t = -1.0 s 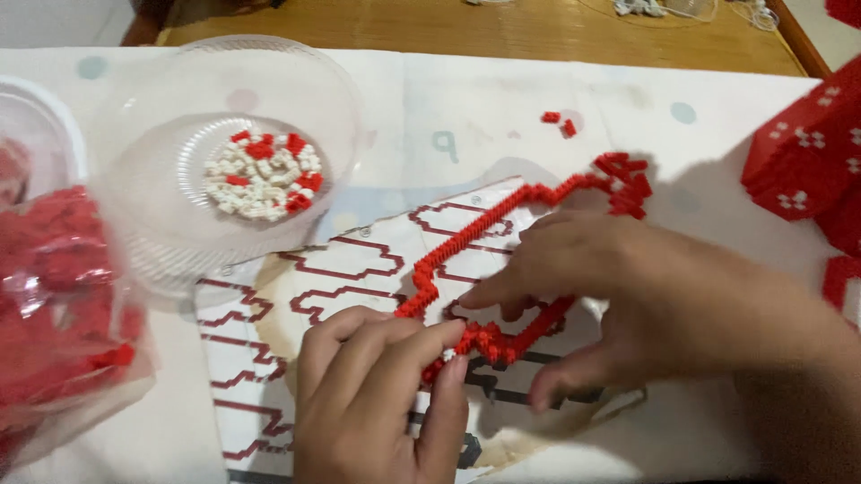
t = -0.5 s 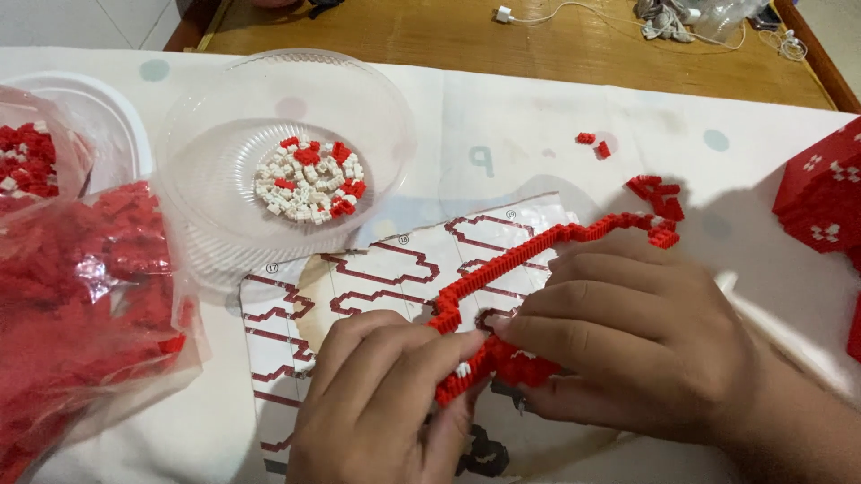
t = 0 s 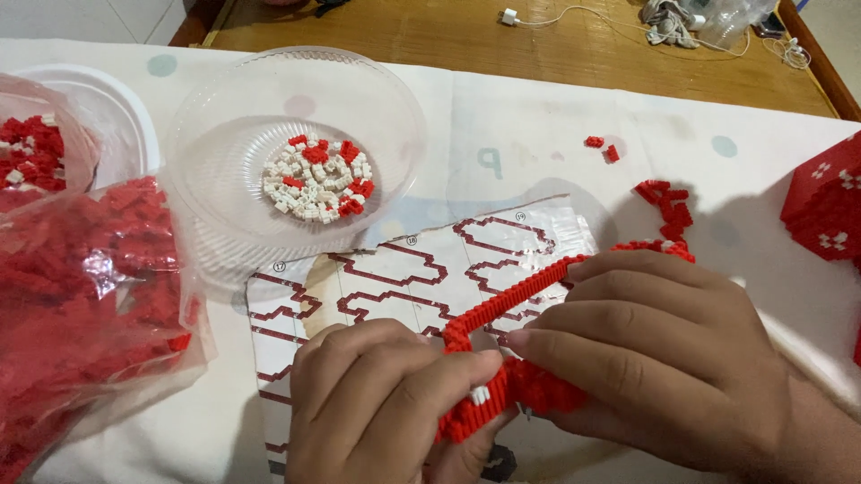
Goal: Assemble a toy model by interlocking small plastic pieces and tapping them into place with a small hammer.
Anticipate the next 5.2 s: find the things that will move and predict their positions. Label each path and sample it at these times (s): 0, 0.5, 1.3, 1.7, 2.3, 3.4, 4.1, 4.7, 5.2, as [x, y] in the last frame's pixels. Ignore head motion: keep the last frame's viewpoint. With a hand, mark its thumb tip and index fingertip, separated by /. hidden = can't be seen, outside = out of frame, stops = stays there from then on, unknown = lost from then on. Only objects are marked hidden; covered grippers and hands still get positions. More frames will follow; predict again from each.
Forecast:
red interlocking-brick frame model: [538, 327] [525, 346] [516, 338] [525, 318] [517, 309] [504, 296] stops
left hand: [489, 398]/[492, 352] [536, 408]/[515, 374] [524, 401]/[503, 370] [490, 382]/[497, 350] [484, 366]/[494, 353] [460, 335]/[468, 342] [466, 332]/[471, 337] [460, 341]/[479, 349] [452, 354]/[479, 346]
right hand: [528, 395]/[519, 341] [514, 426]/[509, 357] [530, 413]/[518, 329] [520, 401]/[512, 337] [523, 390]/[509, 336] [503, 345]/[500, 341] [514, 358]/[504, 345] [489, 361]/[505, 364] [486, 358]/[495, 359]

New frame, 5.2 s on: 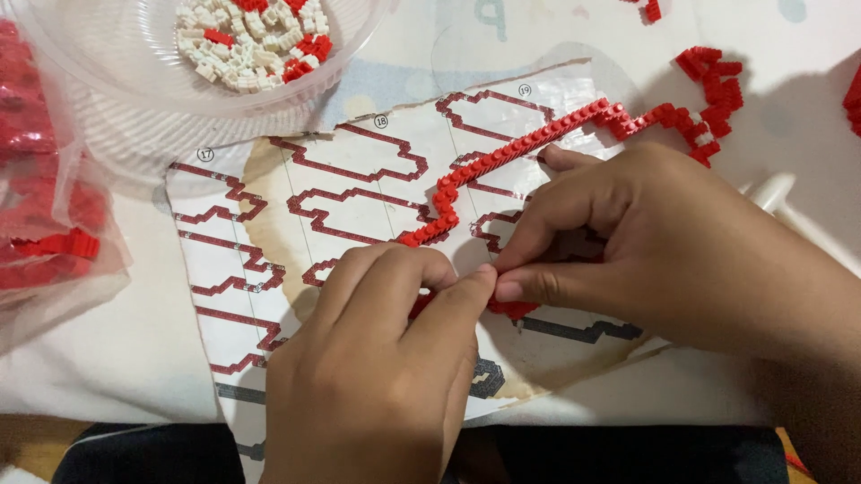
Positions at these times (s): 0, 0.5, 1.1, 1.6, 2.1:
left hand: [448, 292]/[481, 283] [441, 296]/[472, 289] [457, 292]/[459, 290] [462, 289]/[448, 312] [451, 310]/[445, 324]
right hand: [490, 296]/[500, 296] [486, 291]/[511, 303] [483, 294]/[510, 318] [482, 306]/[495, 317] [496, 302]/[520, 325]

